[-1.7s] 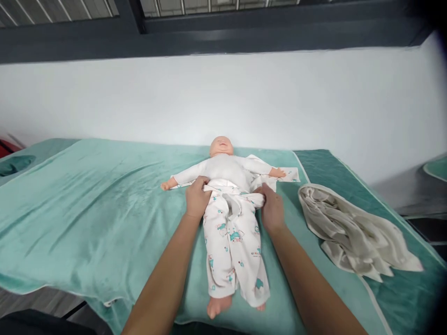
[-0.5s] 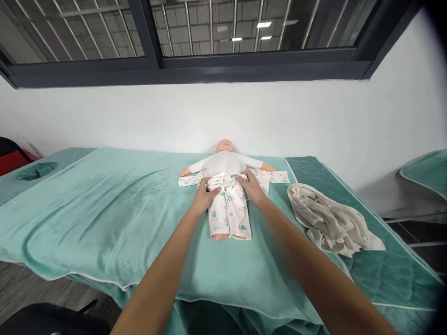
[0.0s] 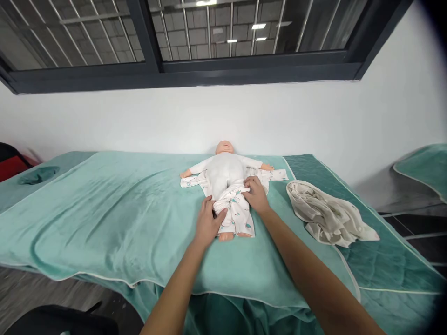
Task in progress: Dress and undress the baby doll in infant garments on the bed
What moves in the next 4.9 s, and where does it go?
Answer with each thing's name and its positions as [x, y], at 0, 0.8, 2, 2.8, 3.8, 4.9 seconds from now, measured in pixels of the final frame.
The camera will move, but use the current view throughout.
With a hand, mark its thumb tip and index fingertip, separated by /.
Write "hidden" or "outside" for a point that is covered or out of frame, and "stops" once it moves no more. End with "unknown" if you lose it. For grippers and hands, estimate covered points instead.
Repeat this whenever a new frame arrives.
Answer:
white baby pants with teal print: [234, 210] [232, 216] [241, 250] [242, 203] [220, 195] [185, 199]
left hand: [224, 210]/[219, 206] [229, 226]/[218, 202] [218, 237]/[223, 225] [211, 194]/[210, 186] [219, 174]/[215, 161] [222, 171]/[228, 173]
right hand: [243, 191]/[247, 190] [238, 238]/[244, 200] [272, 251]/[249, 225] [247, 123]/[253, 130] [216, 129]/[221, 141] unknown

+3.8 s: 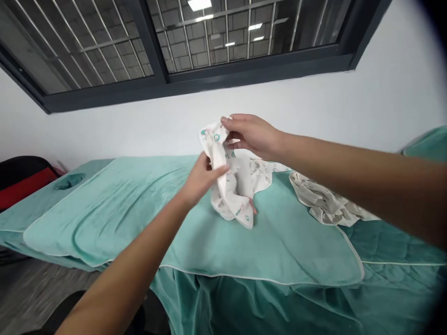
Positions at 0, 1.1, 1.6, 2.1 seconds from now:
baby doll: [242, 172] [232, 164] [188, 165] hidden
white baby pants with teal print: [225, 177] [196, 191] stops
left hand: [224, 162]/[220, 154] [227, 165]/[233, 168] [179, 168]/[187, 176] unknown

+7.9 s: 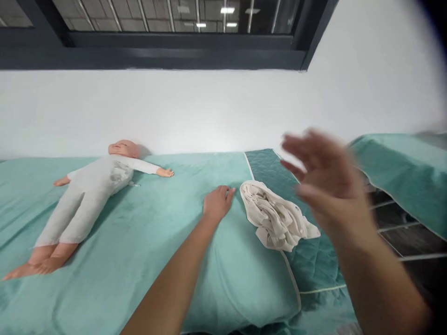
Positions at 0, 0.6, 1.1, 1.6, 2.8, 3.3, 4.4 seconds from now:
cream patterned baby shirt: [271, 223] [228, 217] [194, 226] [183, 233] hidden [119, 275] [172, 218]
cream patterned baby pants: [286, 210] [251, 203] [236, 200] hidden [303, 234] stops
left hand: [233, 191]/[229, 193] [219, 194]/[220, 197] [196, 189]/[207, 189] [185, 201]/[181, 194] [76, 194]/[77, 189] [120, 200]/[120, 200] [175, 198]/[172, 182]
right hand: [285, 183]/[295, 149] [244, 193]/[240, 182] [212, 200]/[217, 191] unknown

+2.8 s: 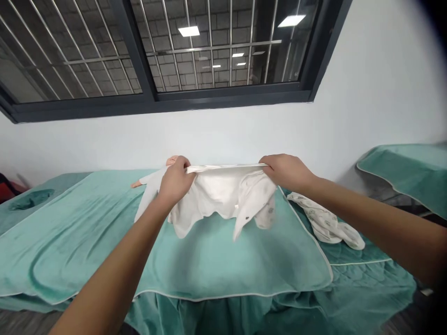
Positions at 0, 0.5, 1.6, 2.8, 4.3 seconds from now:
cream patterned baby shirt: [223, 194] [233, 200] [232, 197] [235, 197] [230, 193]
left hand: [194, 171]/[192, 170] [199, 183]/[194, 186] [219, 191]/[216, 180] [214, 193]/[210, 183] [215, 185]/[210, 180]
right hand: [267, 167]/[262, 171] [271, 171]/[270, 171] [243, 193]/[246, 187] [245, 190]/[249, 180] [240, 185]/[244, 180]

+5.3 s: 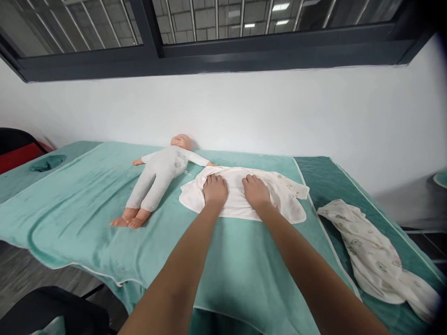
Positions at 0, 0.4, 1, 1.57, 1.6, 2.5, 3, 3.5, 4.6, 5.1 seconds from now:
baby doll: [166, 164] [166, 164] [166, 164] [166, 164] [166, 164] [168, 168] [235, 173] [246, 180] [249, 188] [246, 197]
cream patterned baby shirt: [237, 195] [239, 194] [234, 199] [234, 199] [234, 199] [234, 199] [234, 199] [234, 199] [218, 197] [213, 198]
left hand: [225, 180]/[221, 177] [229, 185]/[229, 184] [226, 210]/[224, 217] [192, 220]/[195, 218] [184, 219]/[187, 216] [155, 175]/[164, 178] [221, 186]/[224, 181] unknown
right hand: [248, 184]/[245, 183] [248, 185]/[245, 184] [247, 200]/[246, 191] [246, 240]/[246, 222] [245, 237]/[244, 219] [173, 145]/[178, 146] [237, 141]/[247, 142] [247, 145]/[257, 143] [216, 172]/[217, 166] [212, 174]/[217, 171]

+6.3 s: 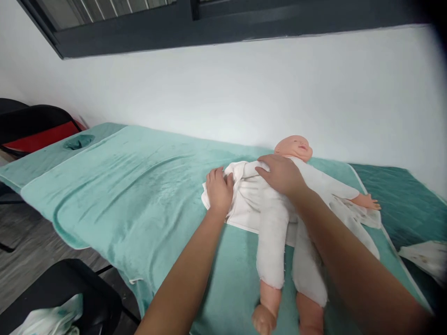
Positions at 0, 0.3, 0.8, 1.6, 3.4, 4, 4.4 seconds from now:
baby doll: [286, 205] [290, 192] [296, 190] [290, 202] [267, 180] [286, 199] [286, 199]
cream patterned baby shirt: [248, 200] [252, 199] [254, 187] [274, 201] [317, 202] [283, 194] [283, 196]
left hand: [231, 175]/[228, 170] [239, 178]/[240, 177] [275, 165]/[276, 166] [302, 168]/[302, 177] [313, 181]/[312, 175] [314, 176]/[305, 159] [296, 168]/[302, 164]
right hand: [260, 168]/[259, 163] [309, 178]/[311, 170] [319, 178]/[318, 180] [304, 176]/[300, 173] [402, 159]/[375, 171] [297, 191]/[285, 175] [295, 200]/[283, 185]

